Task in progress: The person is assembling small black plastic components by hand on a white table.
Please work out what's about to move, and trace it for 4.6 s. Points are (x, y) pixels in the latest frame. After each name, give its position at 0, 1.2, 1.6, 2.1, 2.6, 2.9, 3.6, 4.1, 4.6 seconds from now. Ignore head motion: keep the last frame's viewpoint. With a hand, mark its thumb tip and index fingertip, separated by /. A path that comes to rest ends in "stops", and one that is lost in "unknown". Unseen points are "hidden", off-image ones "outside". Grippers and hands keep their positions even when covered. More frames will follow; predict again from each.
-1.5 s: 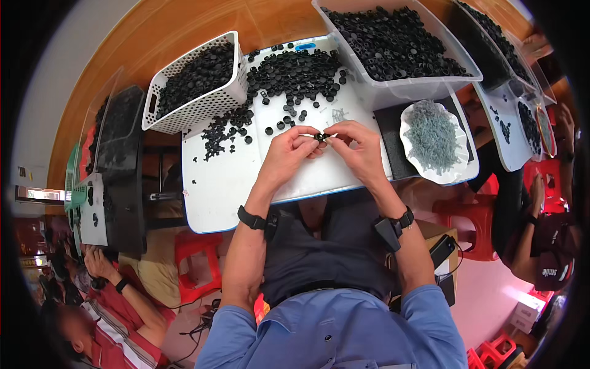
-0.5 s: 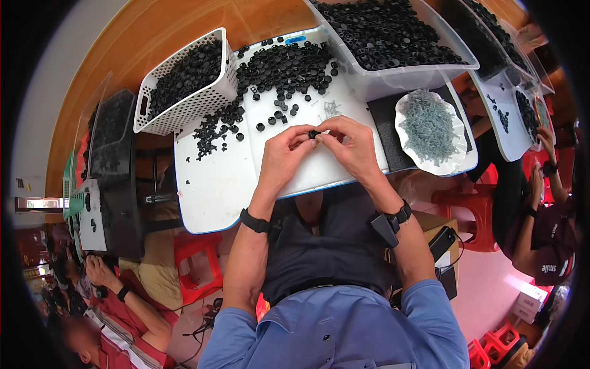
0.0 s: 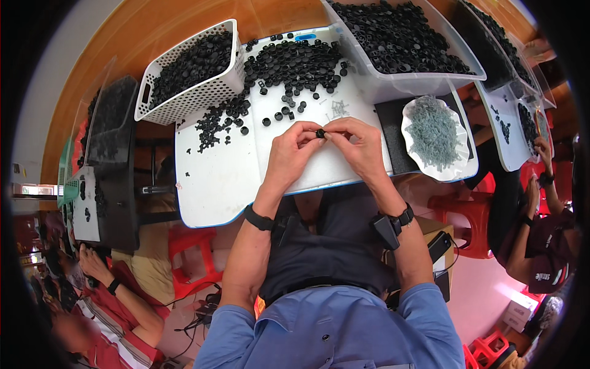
right hand: (330, 134)/(327, 128) (334, 137)/(329, 131) (332, 137)/(328, 132) (328, 136)/(322, 126) (351, 121)/(351, 114) (335, 127)/(337, 124) (343, 119)/(339, 112) (345, 116)/(342, 112) (340, 120)/(340, 115)

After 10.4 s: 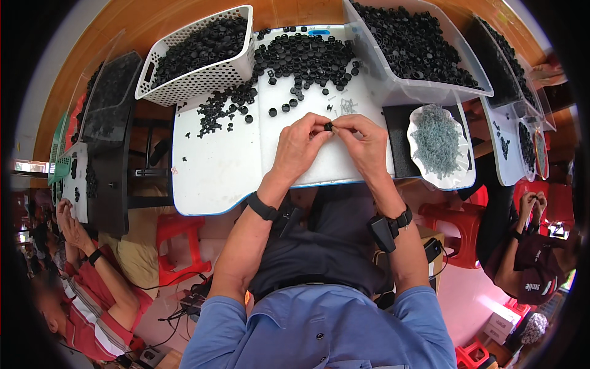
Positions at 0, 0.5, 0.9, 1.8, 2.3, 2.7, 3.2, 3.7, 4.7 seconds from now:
black round plastic cap: (328, 126) (324, 127) (324, 125) (299, 111) hidden hidden hidden hidden hidden
small black plastic insert: (329, 108) (329, 108) (329, 108) (329, 108) (329, 108) (322, 108) (336, 120) stops
left hand: (330, 133)/(326, 122) (327, 132)/(326, 120) (326, 129)/(326, 124) (303, 114)/(301, 105) (275, 72)/(274, 59) (323, 114)/(327, 104) (332, 124)/(331, 117) stops
right hand: (338, 127)/(336, 122) (335, 131)/(331, 124) (346, 125)/(348, 115) (343, 119)/(344, 116) (355, 112)/(355, 108) (350, 114)/(351, 109) (341, 119)/(340, 114) (340, 122)/(340, 117) (340, 125)/(339, 119)

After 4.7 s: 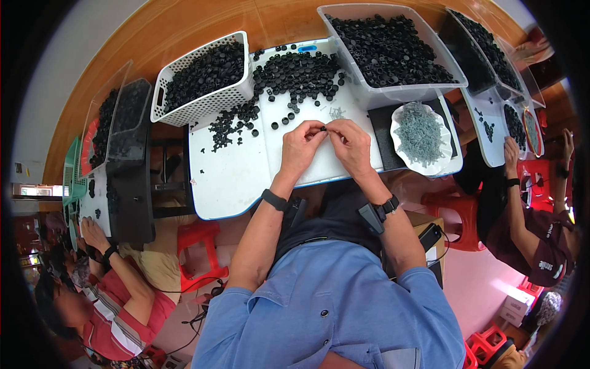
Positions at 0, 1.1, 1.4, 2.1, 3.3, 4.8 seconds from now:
black round plastic cap: (274, 125) (274, 125) (274, 125) (274, 126) (319, 134) (318, 136)
left hand: (325, 133)/(322, 126) (326, 133)/(323, 125) (326, 133)/(324, 125) (279, 130)/(273, 119) (321, 139)/(317, 129) (320, 141)/(315, 133)

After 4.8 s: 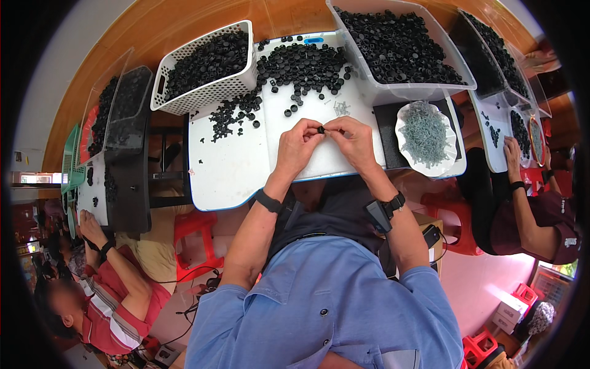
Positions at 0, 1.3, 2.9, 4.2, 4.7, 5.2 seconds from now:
left hand: (322, 135)/(318, 127) (321, 136)/(319, 127) (241, 68)/(231, 53) (313, 126)/(311, 117) stops
right hand: (331, 131)/(327, 126) (327, 133)/(324, 128) (342, 121)/(341, 117) (336, 106)/(335, 102) (332, 103)/(328, 100) (321, 117)/(322, 114)

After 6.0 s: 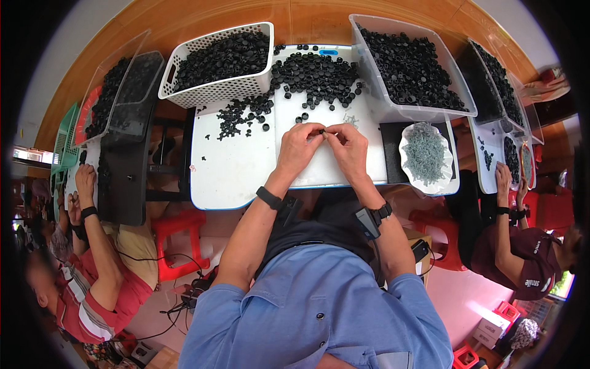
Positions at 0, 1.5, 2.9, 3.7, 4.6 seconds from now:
black round plastic cap: (299, 120) (299, 120) (321, 133) stops

